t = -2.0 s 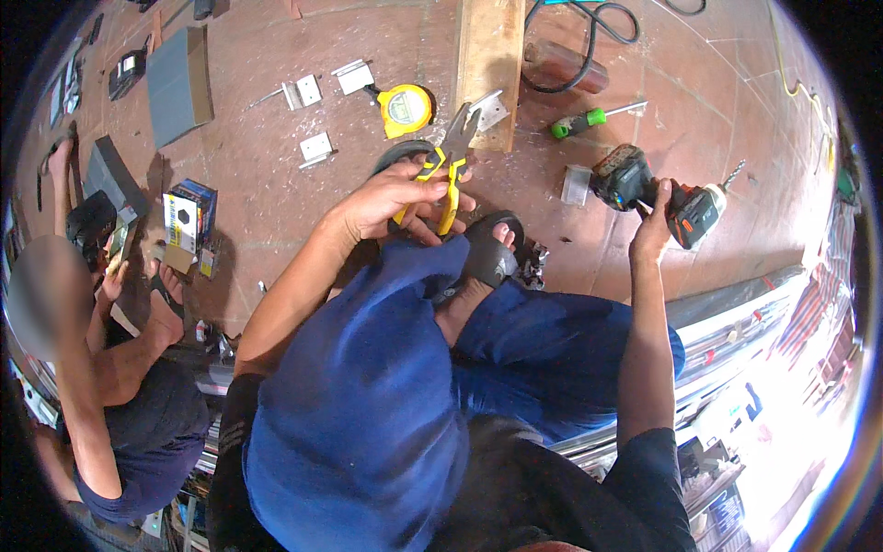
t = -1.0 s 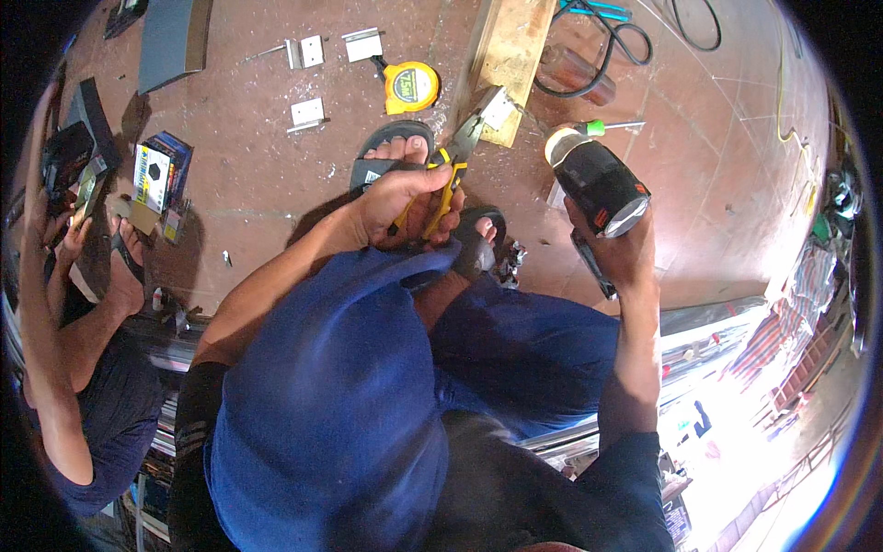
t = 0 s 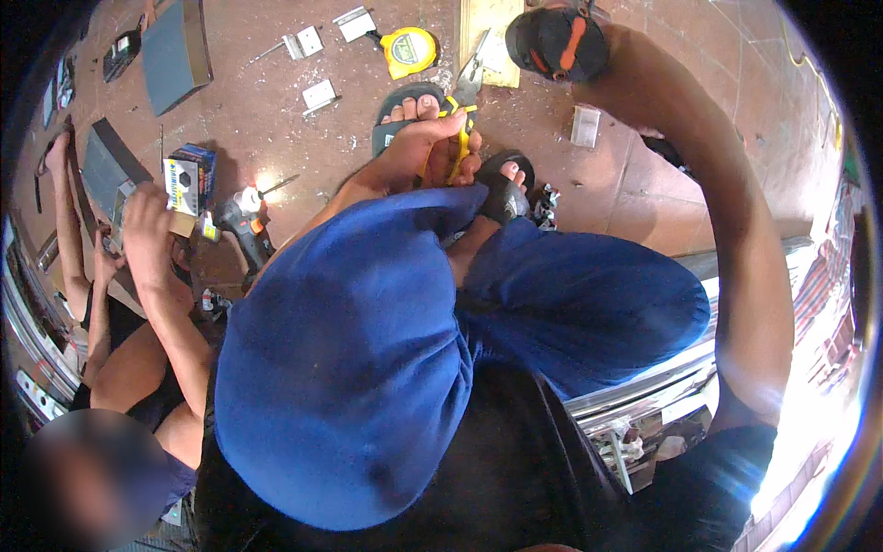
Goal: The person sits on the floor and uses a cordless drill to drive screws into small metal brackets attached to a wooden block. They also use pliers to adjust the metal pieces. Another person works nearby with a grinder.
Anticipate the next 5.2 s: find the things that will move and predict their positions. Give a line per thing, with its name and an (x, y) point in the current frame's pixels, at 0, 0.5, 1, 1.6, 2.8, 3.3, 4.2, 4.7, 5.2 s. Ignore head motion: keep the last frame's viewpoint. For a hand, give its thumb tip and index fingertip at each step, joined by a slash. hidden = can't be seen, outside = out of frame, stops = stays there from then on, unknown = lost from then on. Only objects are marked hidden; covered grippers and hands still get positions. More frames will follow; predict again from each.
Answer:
black cordless drill: (563, 50) (574, 80) (604, 112) (588, 99) (687, 141) (672, 165) stops
left hand: (458, 115)/(476, 144) (454, 114)/(474, 142) (460, 110)/(482, 144) (460, 111)/(480, 143) (455, 110)/(481, 140) (453, 108)/(481, 140) (459, 112)/(485, 143) (454, 111)/(482, 144) (441, 104)/(479, 138)
right hand: (555, 72)/(548, 43) (574, 109)/(567, 59) (578, 140)/(589, 99) (571, 129)/(576, 85) (652, 151)/(662, 122) (659, 145)/(661, 143) (658, 139)/(655, 140) stops

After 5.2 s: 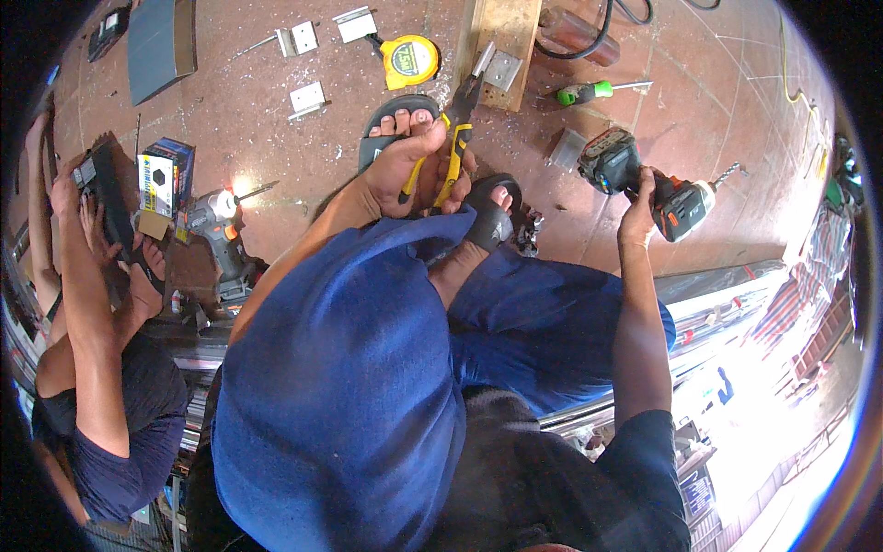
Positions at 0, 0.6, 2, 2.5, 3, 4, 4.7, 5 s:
yellow-handled pliers: (454, 127) (462, 129) (465, 127) (465, 125) (466, 126) (398, 108) (230, 161) (258, 166)
black cordless drill: (657, 193) (656, 190) (600, 123) (608, 107) (620, 100) (626, 132) (657, 180) (650, 176)
small metal bracket: (499, 68) (501, 69) (500, 68) (501, 68) (501, 68) (436, 52) (331, 56) (285, 64)
left hand: (436, 121)/(473, 160) (454, 129)/(478, 165) (450, 127)/(476, 166) (445, 122)/(478, 150) (452, 129)/(478, 161) (394, 115)/(409, 131) (356, 124)/(368, 129) (335, 135)/(346, 133)
right hand: (648, 169)/(645, 168) (643, 167)/(645, 164) (590, 158)/(595, 118) (588, 143)/(592, 108) (604, 133)/(611, 106) (556, 133)/(562, 114) (615, 145)/(622, 141) (611, 152)/(627, 147)

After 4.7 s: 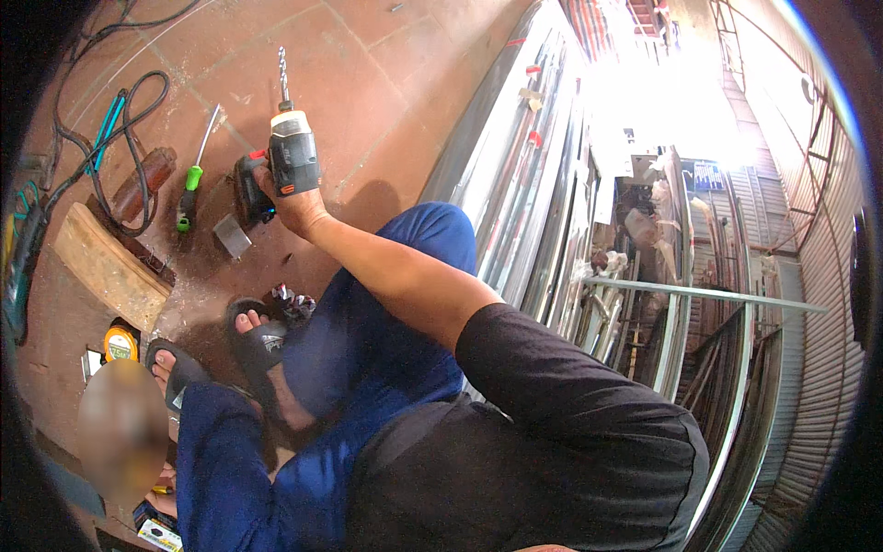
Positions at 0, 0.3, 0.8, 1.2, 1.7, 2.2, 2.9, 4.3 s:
yellow-handled pliers: (163, 489) (172, 473) (189, 447) (193, 435) (190, 462) (165, 451) (195, 401) (174, 353)
black cordless drill: (287, 159) (291, 156) (312, 148) (313, 147) (313, 145) (312, 144) (258, 190) (258, 190)
small metal bracket: (113, 385) (110, 419) (110, 471) stops
small metal bracket: (134, 441) (134, 441) (134, 441) (134, 441) (134, 441) (144, 447) (174, 365) (141, 292)
left hand: (169, 387)/(177, 377) (169, 410)/(173, 398) (211, 451)/(203, 436) (219, 445)/(210, 430) (212, 475)/(187, 469) (183, 477)/(152, 467) (204, 421)/(187, 404) (178, 373)/(194, 343)
right hand: (254, 178)/(261, 161) (268, 176)/(274, 153) (306, 137)/(306, 134) (304, 133)/(302, 131) (304, 133)/(305, 128) (303, 131)/(304, 131) (164, 329)/(169, 329) (156, 278)/(177, 280)

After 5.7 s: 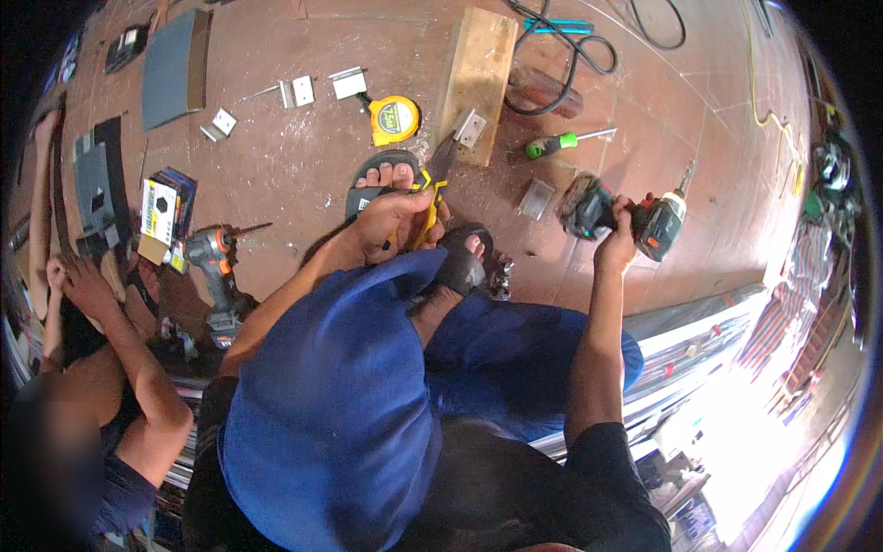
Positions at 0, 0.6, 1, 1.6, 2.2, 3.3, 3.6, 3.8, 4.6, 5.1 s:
black cordless drill: (635, 221) (559, 195) (566, 184) (570, 167) (551, 136) (570, 165) (565, 178) (556, 177) (551, 174) (521, 145)
right hand: (619, 204)/(645, 196) (534, 211)/(546, 189) (546, 207)/(554, 177) (547, 191)/(556, 160) (547, 166)/(542, 127) (555, 193)/(557, 151) (546, 208)/(553, 171) (539, 208)/(548, 168) (545, 204)/(542, 164) (538, 172)/(531, 138)

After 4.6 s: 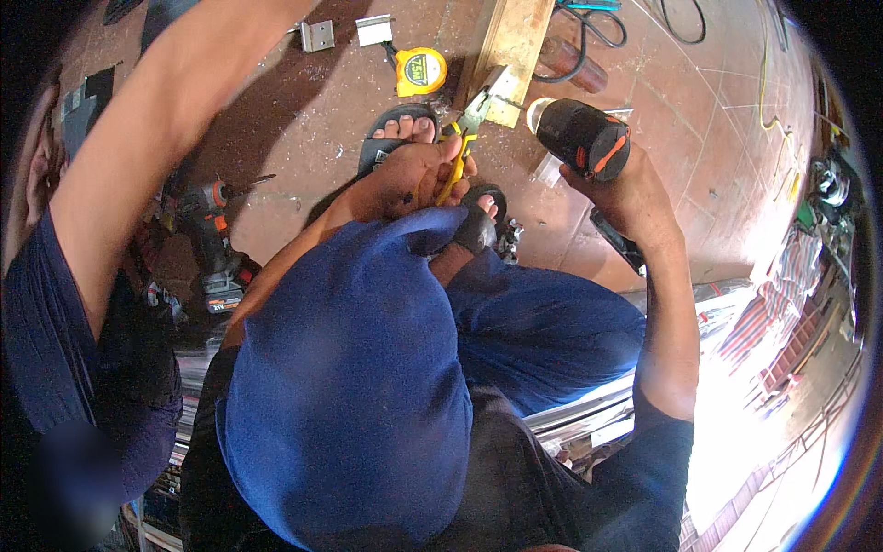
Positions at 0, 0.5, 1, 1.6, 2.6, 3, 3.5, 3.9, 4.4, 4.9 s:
yellow-handled pliers: (462, 135) (457, 130) (458, 127) (358, 58) (533, 333) (558, 374) (543, 354) (533, 331) (529, 333) (525, 304)
black cordless drill: (581, 144) (549, 108) (527, 101) (634, 183) (670, 244) stops
small metal bracket: (504, 84) (495, 83) (487, 40) outside (681, 300) (670, 293) (659, 277) (643, 267) (634, 282) (634, 315)
left hand: (453, 134)/(471, 166) (449, 136)/(463, 159) (446, 141)/(459, 162) (342, 81)/(400, 107) (539, 387)/(516, 334) (541, 410)/(539, 388) (534, 387)/(530, 367) (526, 366)/(519, 349) (527, 367)/(513, 343) (481, 314)/(535, 298)
right hand: (575, 171)/(574, 132) (568, 140)/(563, 106) (563, 136)/(560, 115) (646, 182)/(649, 175) (714, 351)/(723, 288) (676, 291)/(675, 240) (632, 304)/(671, 227) (628, 297)/(655, 229) (667, 281)/(648, 272) (679, 341)/(656, 300)

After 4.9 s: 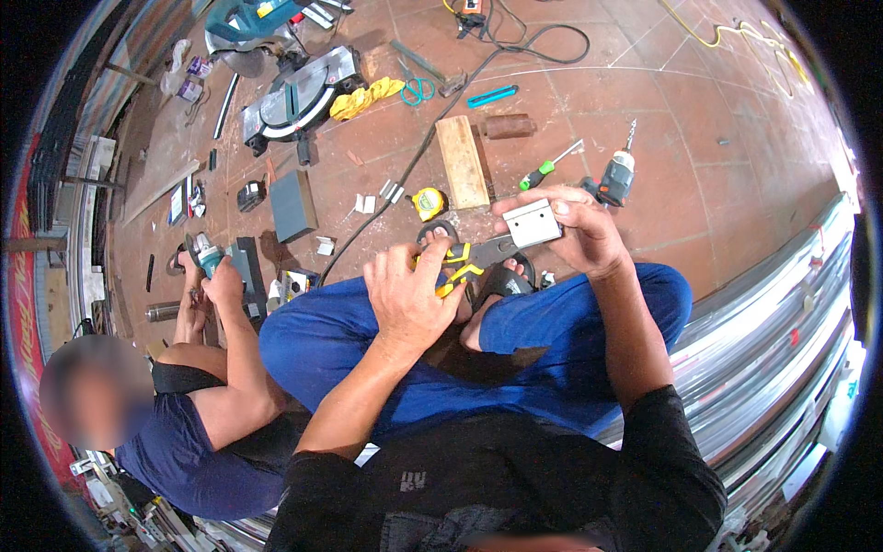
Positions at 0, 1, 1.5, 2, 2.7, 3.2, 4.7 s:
yellow-handled pliers: (466, 261) (491, 253) (487, 252) (470, 239) (476, 246) (480, 249) (495, 257)
small metal bracket: (533, 224) (545, 193) (540, 187) (516, 165) (526, 176) (531, 183) (556, 199)
left hand: (456, 285)/(446, 241) (501, 288)/(476, 245) (502, 287)/(475, 240) (492, 270)/(468, 239) (496, 277)/(470, 241) (500, 282)/(472, 243) (508, 292)/(482, 248)
right hand: (561, 205)/(514, 198) (576, 166)/(555, 172) (551, 181)/(537, 179) (513, 223)/(512, 224) (510, 255)/(512, 250) (518, 258)/(515, 256) (517, 268)/(516, 242)

